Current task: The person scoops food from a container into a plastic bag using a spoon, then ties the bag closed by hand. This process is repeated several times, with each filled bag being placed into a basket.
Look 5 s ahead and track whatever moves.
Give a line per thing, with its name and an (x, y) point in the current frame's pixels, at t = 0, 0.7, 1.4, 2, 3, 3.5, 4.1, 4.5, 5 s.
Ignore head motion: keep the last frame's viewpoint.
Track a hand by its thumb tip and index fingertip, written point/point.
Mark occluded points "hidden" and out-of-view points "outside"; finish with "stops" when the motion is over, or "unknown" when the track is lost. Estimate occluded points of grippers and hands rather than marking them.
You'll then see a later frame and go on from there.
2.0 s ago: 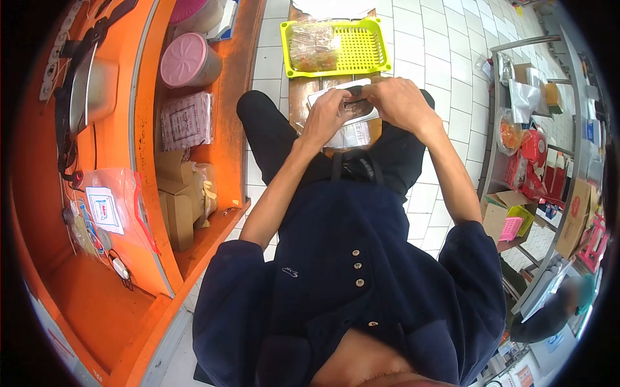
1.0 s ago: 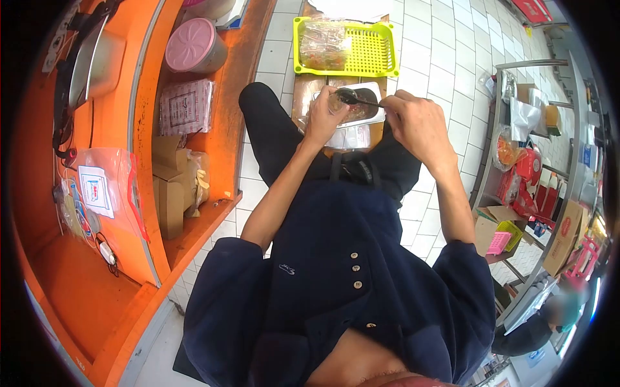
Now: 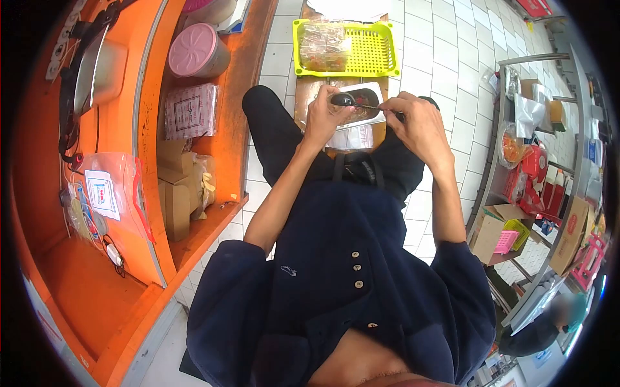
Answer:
black spoon: (359, 104) (362, 102) (384, 94) hidden hidden hidden (372, 108) stops
small clear plastic bag: (337, 106) (338, 107) (331, 104) (336, 119) (341, 123) (340, 107) (328, 54) stops
left hand: (353, 108)/(339, 93) (356, 109)/(340, 95) (349, 106)/(336, 94) (331, 102)/(353, 98) (341, 115)/(342, 111) (345, 108)/(341, 97) (293, 112)/(289, 105) (303, 121)/(305, 126) (343, 139)/(338, 145)
right hand: (392, 113)/(388, 108) (390, 110)/(387, 107) (404, 103)/(402, 100) (348, 119)/(348, 108) (352, 114)/(354, 110) (352, 96)/(354, 94) (341, 57)/(340, 52) (369, 79)/(374, 82) (363, 138)/(372, 136)

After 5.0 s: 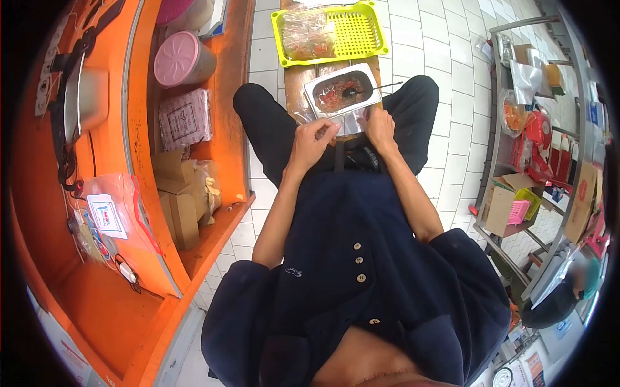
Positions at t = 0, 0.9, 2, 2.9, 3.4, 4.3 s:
small clear plastic bag: (351, 123) (364, 122) (356, 120) (359, 132) (351, 132) (304, 122)
left hand: (338, 126)/(334, 132) (363, 117)/(355, 112) (357, 124)/(346, 126) (360, 118)/(361, 117) (362, 148)/(358, 114) (305, 114)/(310, 110)
right hand: (360, 121)/(369, 118) (377, 128)/(378, 128) (360, 126)/(364, 135) (378, 134)/(377, 133) (363, 138)/(360, 122) (370, 84)/(369, 83)

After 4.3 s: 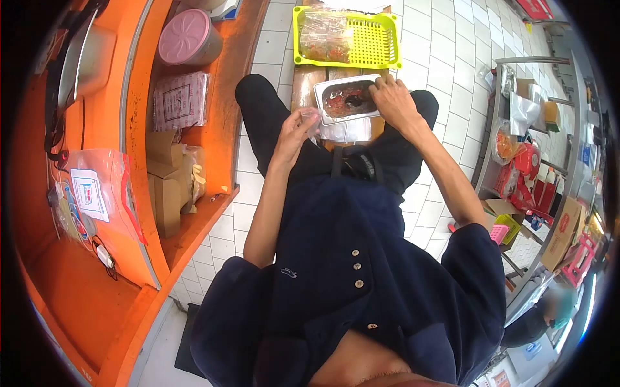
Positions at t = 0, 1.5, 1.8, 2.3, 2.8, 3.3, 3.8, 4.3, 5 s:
black spoon: (366, 99) (354, 105) (371, 102) (348, 106) (348, 103) (353, 98) (363, 97) (360, 105) (355, 109)
right hand: (381, 97)/(380, 95) (362, 101)/(366, 102) (385, 92)/(387, 97) (359, 100)/(362, 103) (358, 100)/(361, 105) (362, 98)/(364, 103) (373, 104)/(373, 106) (375, 106)/(377, 109) (376, 110)/(370, 108)

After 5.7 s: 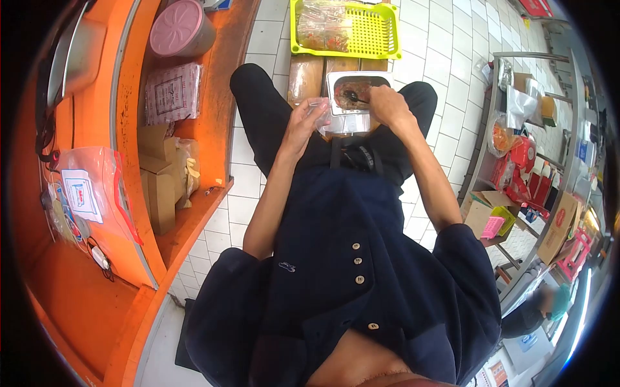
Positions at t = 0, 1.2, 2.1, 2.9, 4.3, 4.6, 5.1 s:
black spoon: (362, 100) (368, 97) (388, 96) (418, 105) (446, 107) stops
small clear plastic bag: (320, 114) (317, 114) (313, 111) (362, 106) (366, 107) (366, 104) (363, 110)
left hand: (324, 104)/(328, 101) (321, 105)/(326, 101) (331, 113)/(318, 94) (373, 116)/(376, 87) (377, 104)/(377, 90) (375, 117)/(370, 105) (362, 102)/(361, 98)
right hand: (375, 101)/(371, 101) (391, 101)/(383, 99) (401, 103)/(389, 103) (414, 98)/(399, 97) (373, 105)/(373, 90) (382, 99)/(383, 95) (371, 105)/(373, 101)

